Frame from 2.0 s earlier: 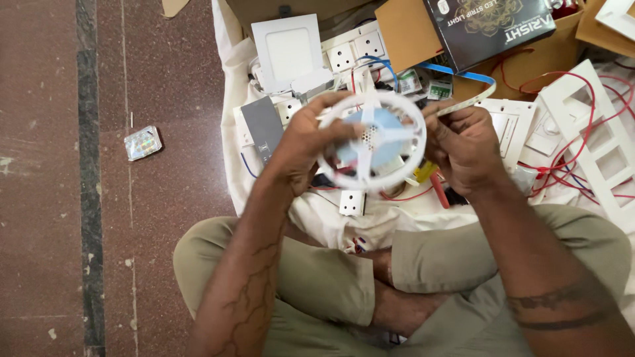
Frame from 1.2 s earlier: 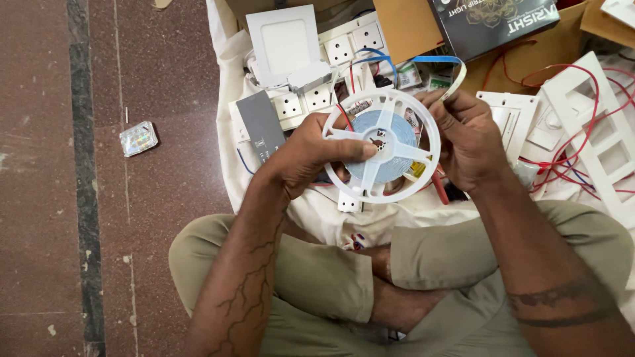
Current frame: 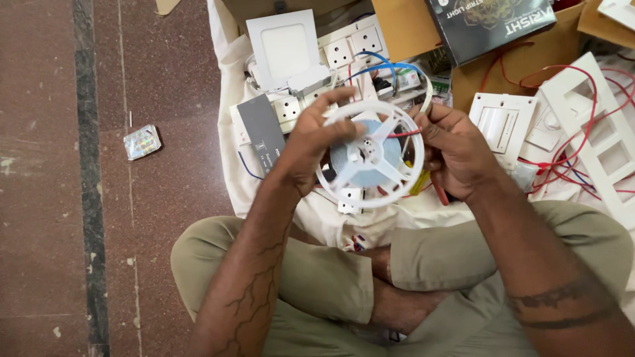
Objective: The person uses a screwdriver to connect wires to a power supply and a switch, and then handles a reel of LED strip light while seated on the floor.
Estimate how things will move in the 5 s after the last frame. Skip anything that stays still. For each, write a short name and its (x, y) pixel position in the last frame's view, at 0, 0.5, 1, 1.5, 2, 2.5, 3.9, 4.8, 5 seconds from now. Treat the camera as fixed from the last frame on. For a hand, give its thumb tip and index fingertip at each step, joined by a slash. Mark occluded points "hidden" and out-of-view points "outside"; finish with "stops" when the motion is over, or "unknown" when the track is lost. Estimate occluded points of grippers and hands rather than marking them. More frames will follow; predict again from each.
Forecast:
white reel of LED strip light: (370, 153) (369, 97) (367, 132) (363, 93) (377, 153) (373, 114) (369, 159) (361, 147) (356, 132)
yellow-handled screwdriver: (418, 183) (408, 172) (422, 181) (412, 169) (412, 177) (417, 170) (407, 179) (408, 182) (400, 181)
left hand: (353, 132)/(351, 98) (357, 110)/(348, 96) (346, 132)/(348, 109) (353, 105)/(342, 84) (361, 139)/(365, 115) (368, 116)/(348, 85) (353, 158)/(379, 99) (358, 151)/(360, 98) (335, 116)/(321, 86)
right hand: (421, 118)/(409, 122) (425, 112)/(416, 109) (436, 127)/(430, 119) (418, 124)/(418, 118) (436, 118)/(423, 117) (437, 108)/(433, 112) (421, 116)/(410, 119) (422, 120)/(417, 120) (413, 121)/(409, 125)

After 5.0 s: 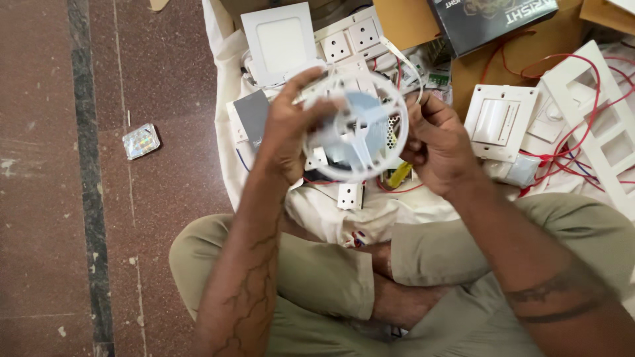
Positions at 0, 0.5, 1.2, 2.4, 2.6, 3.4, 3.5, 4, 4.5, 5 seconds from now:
white reel of LED strip light: (354, 126) (338, 96) (340, 169) (345, 110) (346, 116) (334, 101) (329, 103) (327, 138) (334, 157) (363, 95)
yellow-handled screwdriver: (400, 175) (392, 178) hidden (395, 175) (388, 182) (387, 188) (397, 184) (401, 184) (405, 184) (408, 184)
left hand: (333, 110)/(318, 79) (329, 105)/(312, 76) (336, 134)/(349, 111) (311, 123)/(319, 85) (312, 113)/(321, 87) (330, 106)/(319, 85) (324, 111)/(313, 85) (317, 131)/(321, 108) (335, 153)/(336, 137) (354, 114)/(338, 111)
right hand: (412, 113)/(408, 117) (391, 124)/(394, 127) (401, 138)/(395, 133) (409, 109)/(403, 111) (399, 121)/(391, 108) (378, 135)/(384, 134) (374, 131)/(385, 124) (376, 160)/(373, 148) (368, 149)/(364, 124) (388, 118)/(389, 123)

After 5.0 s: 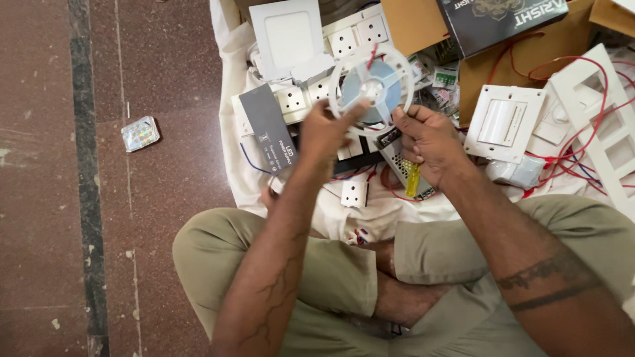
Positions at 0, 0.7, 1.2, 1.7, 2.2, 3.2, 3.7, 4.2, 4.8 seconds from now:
white reel of LED strip light: (371, 89) (359, 95) (369, 104) (365, 107) (389, 156) (376, 96) (387, 96) (384, 108) (380, 106)
perforated metal power supply: (405, 164) (395, 159) (394, 152) (381, 154) (379, 137) (368, 103) (393, 99) (382, 114) (388, 107)
yellow-handled screwdriver: (413, 179) (482, 184) (488, 186) (483, 157) (479, 125) (440, 188) (443, 180) (439, 187) (442, 180)
left hand: (362, 108)/(345, 104) (360, 106)/(343, 96) (365, 114)/(355, 94) (358, 113)/(342, 78) (374, 136)/(386, 111) (372, 93)/(361, 75) (396, 101)/(377, 89) (381, 108)/(351, 91) (402, 120)/(388, 119)
right hand: (395, 113)/(395, 118) (390, 184)/(412, 150) (395, 178)/(410, 146) (387, 186)/(399, 144) (417, 149)/(378, 135) (419, 115)/(411, 121) (414, 118)/(411, 113) (394, 130)/(391, 131) (403, 122)/(397, 130)

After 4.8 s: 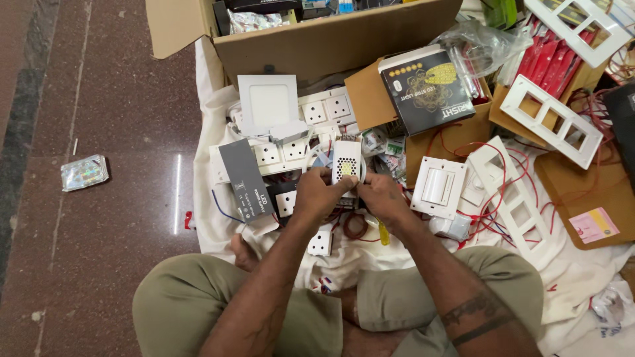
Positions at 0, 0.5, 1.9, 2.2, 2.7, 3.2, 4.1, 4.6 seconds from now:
white reel of LED strip light: (334, 167) (332, 176) (346, 191) stops
perforated metal power supply: (346, 169) (334, 161) (345, 157) stops
yellow-handled screwdriver: (383, 233) (407, 228) (365, 196) hidden hidden hidden (360, 197) (354, 190)
right hand: (353, 182)/(346, 188) (379, 166)/(377, 180) (352, 200)/(360, 192) (342, 189)/(360, 185) (358, 197)/(376, 194) (350, 197)/(362, 191) (358, 200)/(368, 195) (350, 201)/(345, 187)

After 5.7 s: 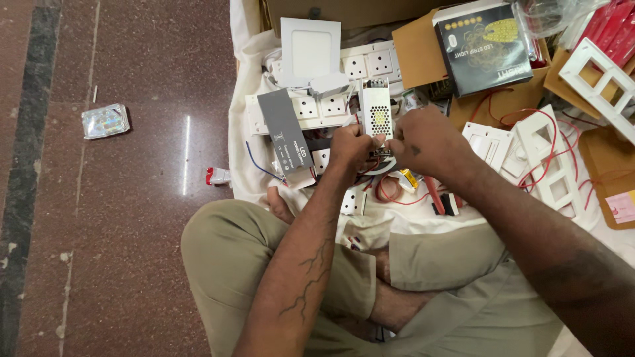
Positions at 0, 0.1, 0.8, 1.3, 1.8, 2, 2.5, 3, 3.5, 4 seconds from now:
white reel of LED strip light: (375, 159) (376, 159) (376, 163) (373, 162) (371, 165) (371, 166) (368, 166) (371, 167) (368, 167) (363, 168)
left hand: (383, 136)/(380, 141) (383, 136)/(378, 140) (380, 139)/(379, 140) (380, 138)/(377, 141) (379, 141)/(376, 144) (376, 142)/(377, 142) (377, 143)/(376, 144) (376, 143)/(374, 144) stops
right hand: (388, 146)/(405, 145) (390, 149)/(405, 144) (393, 148)/(389, 145) (388, 144)/(399, 138) (385, 148)/(402, 149) (391, 151)/(388, 151) (392, 155)/(400, 149) (403, 156)/(403, 146) (394, 156)/(402, 154) (379, 154)/(394, 155)

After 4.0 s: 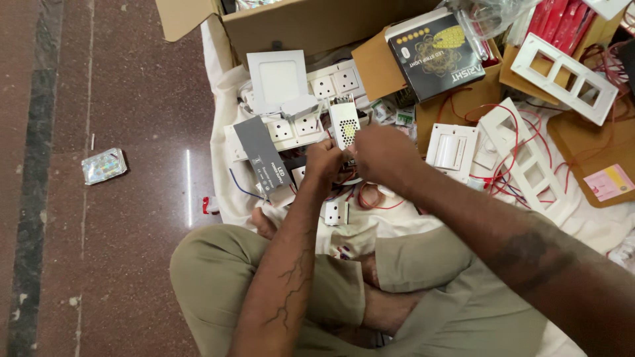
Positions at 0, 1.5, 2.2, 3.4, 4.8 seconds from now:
perforated metal power supply: (345, 129) (338, 136) (332, 135) (330, 134) (351, 121)
left hand: (349, 148)/(349, 149) (344, 155)/(344, 156) (341, 151)/(339, 156) (339, 152)/(336, 156) (339, 165)/(335, 156)
right hand: (354, 156)/(369, 154) (356, 168)/(366, 163) (353, 166)/(357, 161) (357, 160)/(356, 160) (348, 117)/(348, 120)

